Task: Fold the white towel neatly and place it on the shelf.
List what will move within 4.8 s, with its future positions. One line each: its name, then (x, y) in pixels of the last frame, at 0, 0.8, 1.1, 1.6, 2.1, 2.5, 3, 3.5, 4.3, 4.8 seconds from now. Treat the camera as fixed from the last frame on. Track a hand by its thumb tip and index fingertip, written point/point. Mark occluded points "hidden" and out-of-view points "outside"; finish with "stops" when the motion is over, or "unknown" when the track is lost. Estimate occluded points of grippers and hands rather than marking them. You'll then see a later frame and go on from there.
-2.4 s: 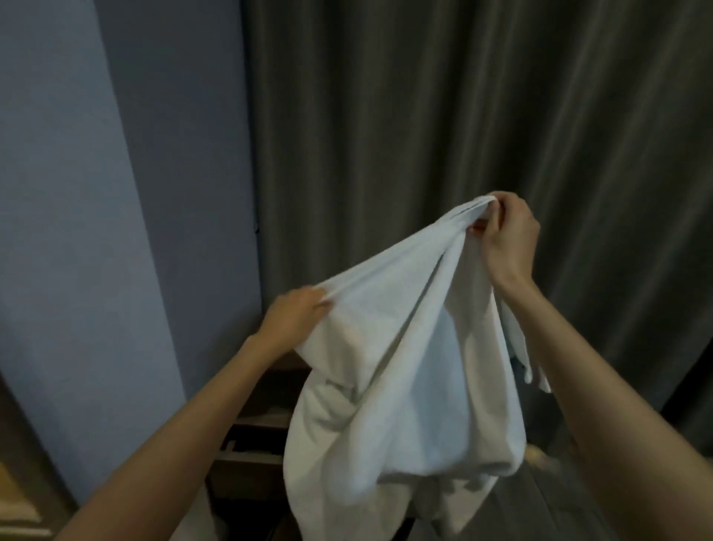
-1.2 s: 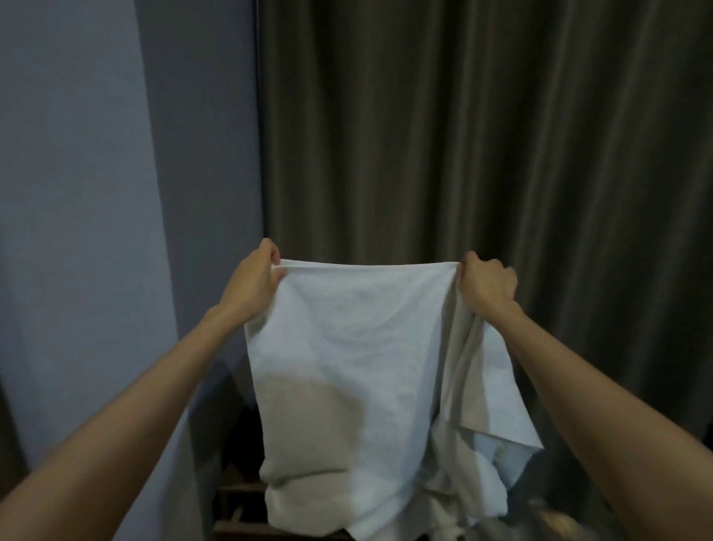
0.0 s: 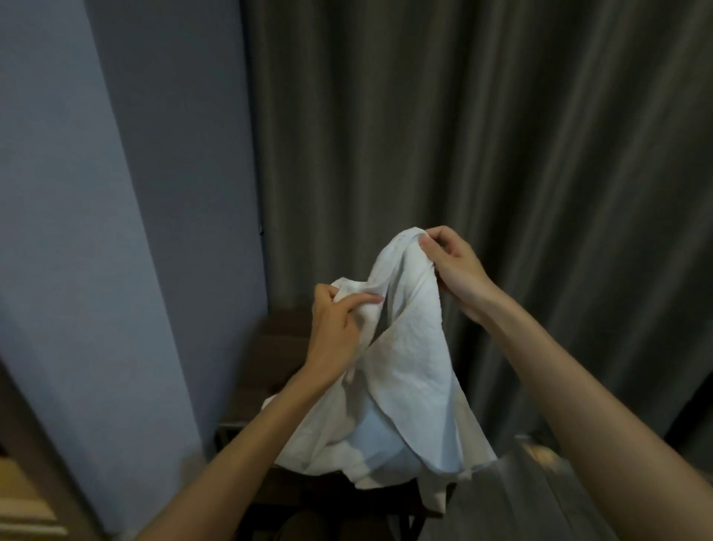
white towel: (390, 379) (367, 364) (326, 307) (307, 364) (336, 361) (336, 378) (328, 385) (343, 395) (356, 246) (368, 205)
left hand: (355, 305)/(382, 299) (337, 284)/(320, 280) (314, 152)/(306, 160) (290, 235)/(283, 254) (285, 271)/(257, 272) (295, 295)/(264, 292) (291, 276)/(261, 283) (283, 302)/(275, 294) outside outside
right hand: (422, 233)/(414, 238) (476, 247)/(486, 235) (457, 209)/(480, 189) (401, 283)/(409, 282) (458, 218)/(455, 209) (462, 247)/(470, 246) (427, 305)/(418, 315) (455, 259)/(451, 270) (525, 39)/(512, 49) outside

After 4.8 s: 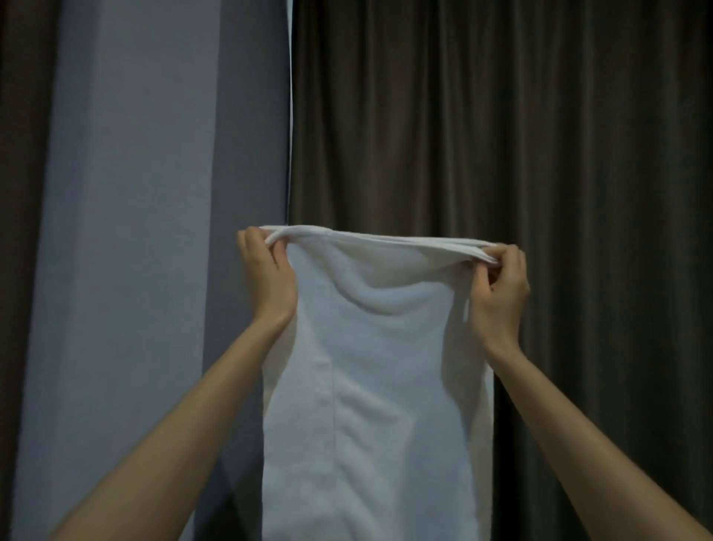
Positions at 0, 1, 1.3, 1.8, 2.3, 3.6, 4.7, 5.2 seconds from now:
white towel: (377, 407) (387, 537) (382, 539) outside outside outside outside outside
left hand: (274, 237)/(276, 238) (317, 406)/(317, 408) (319, 430)/(318, 430) (360, 510)/(360, 489) outside/(364, 539) outside outside outside
right hand: (485, 260)/(480, 258) (464, 419)/(459, 418) (440, 436)/(436, 433) (405, 522)/(400, 509) outside/(398, 530) outside outside outside

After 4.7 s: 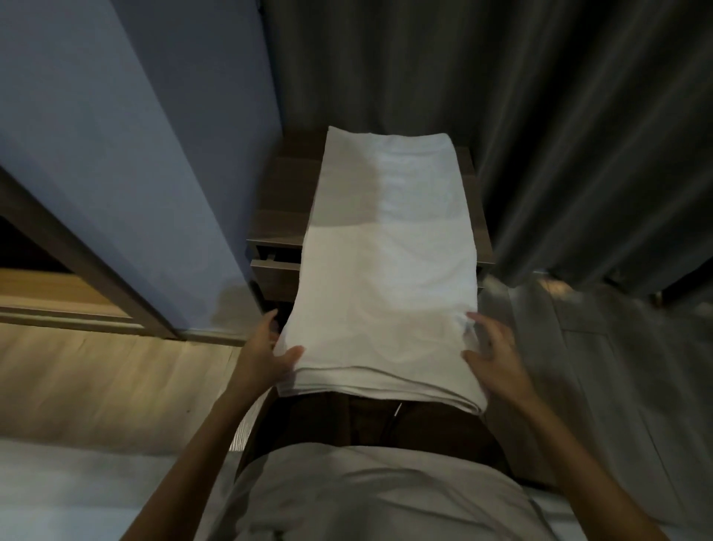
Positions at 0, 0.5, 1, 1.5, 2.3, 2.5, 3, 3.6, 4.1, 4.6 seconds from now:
white towel: (388, 262) (387, 265) (390, 248) (390, 212) (389, 204) (389, 198) (388, 209) (392, 212) (396, 229) (390, 230)
left hand: (301, 347)/(277, 317) (363, 396)/(371, 355) (317, 328)/(326, 321) (319, 195)/(308, 192) (329, 197)/(328, 178) (365, 221)/(367, 203) (344, 290)/(337, 224) (324, 260)/(317, 233) (318, 176)/(307, 182) (320, 167)/(310, 193)
right hand: (462, 354)/(464, 318) (409, 400)/(397, 361) (444, 343)/(433, 325) (468, 204)/(474, 194) (435, 205)/(437, 176) (407, 236)/(402, 213) (426, 297)/(421, 242) (464, 266)/(468, 234) (488, 193)/(498, 194) (456, 178)/(472, 193)

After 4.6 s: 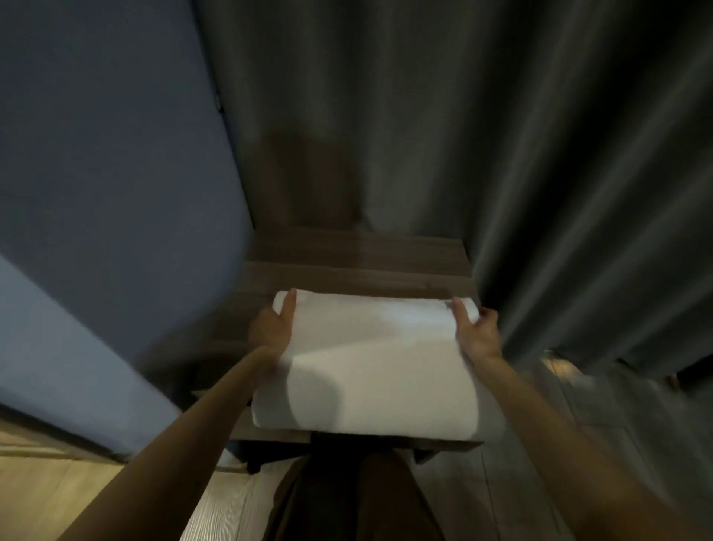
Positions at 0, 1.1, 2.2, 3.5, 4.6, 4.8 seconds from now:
white towel: (377, 364) (373, 355) (375, 352) (329, 195) outside hidden
left hand: (288, 289)/(278, 312) (299, 308)/(277, 289) (350, 340)/(312, 316) (245, 135)/(213, 163) unknown
right hand: (454, 300)/(474, 310) (432, 314)/(441, 284) (406, 321)/(434, 322) (354, 116)/(385, 128) outside unknown

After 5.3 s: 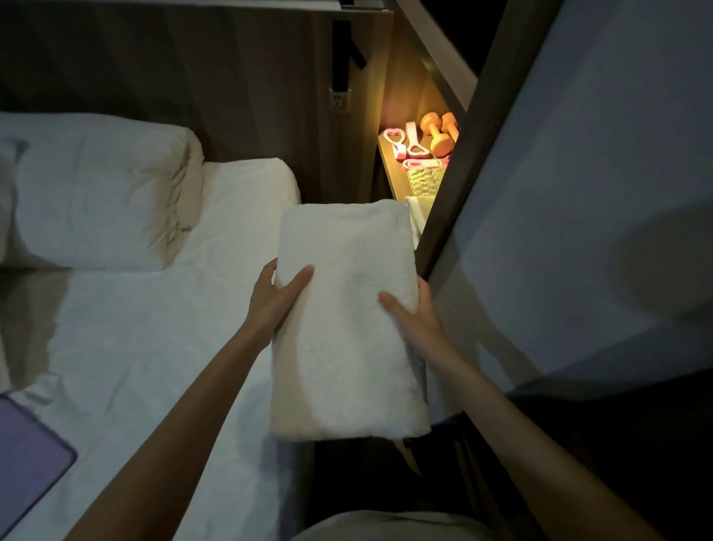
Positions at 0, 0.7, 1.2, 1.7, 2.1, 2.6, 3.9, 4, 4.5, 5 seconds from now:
white towel: (350, 320) (367, 190) (390, 157) (430, 185) (448, 194) (467, 209) (452, 196) (450, 192) (460, 202) (457, 197)
left hand: (308, 265)/(285, 256) (356, 138)/(344, 144) (398, 116)/(397, 119) (439, 150)/(443, 150) (453, 153)/(462, 150) (468, 179)/(474, 181) (408, 199)/(429, 178) (405, 198)/(427, 181) (413, 210)/(428, 202) (413, 210)/(431, 199)
right hand: (380, 290)/(403, 271) (397, 165)/(422, 164) (412, 141)/(425, 152) (438, 174)/(437, 194) (460, 183)/(486, 199) (478, 204)/(500, 210) (404, 232)/(433, 215) (401, 226)/(420, 214) (408, 236)/(412, 238) (406, 224)/(411, 226)

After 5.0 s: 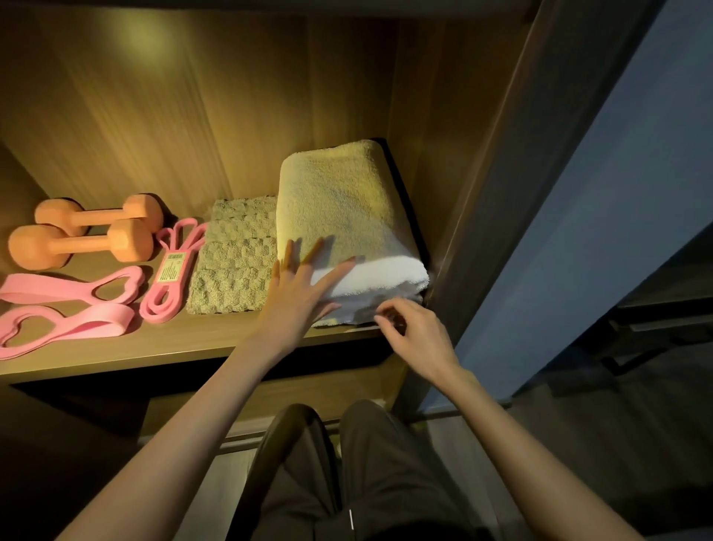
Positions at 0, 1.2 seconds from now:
left hand: (337, 301)/(352, 254) (307, 224)/(299, 202)
right hand: (378, 317)/(376, 312) (341, 190)/(343, 170)

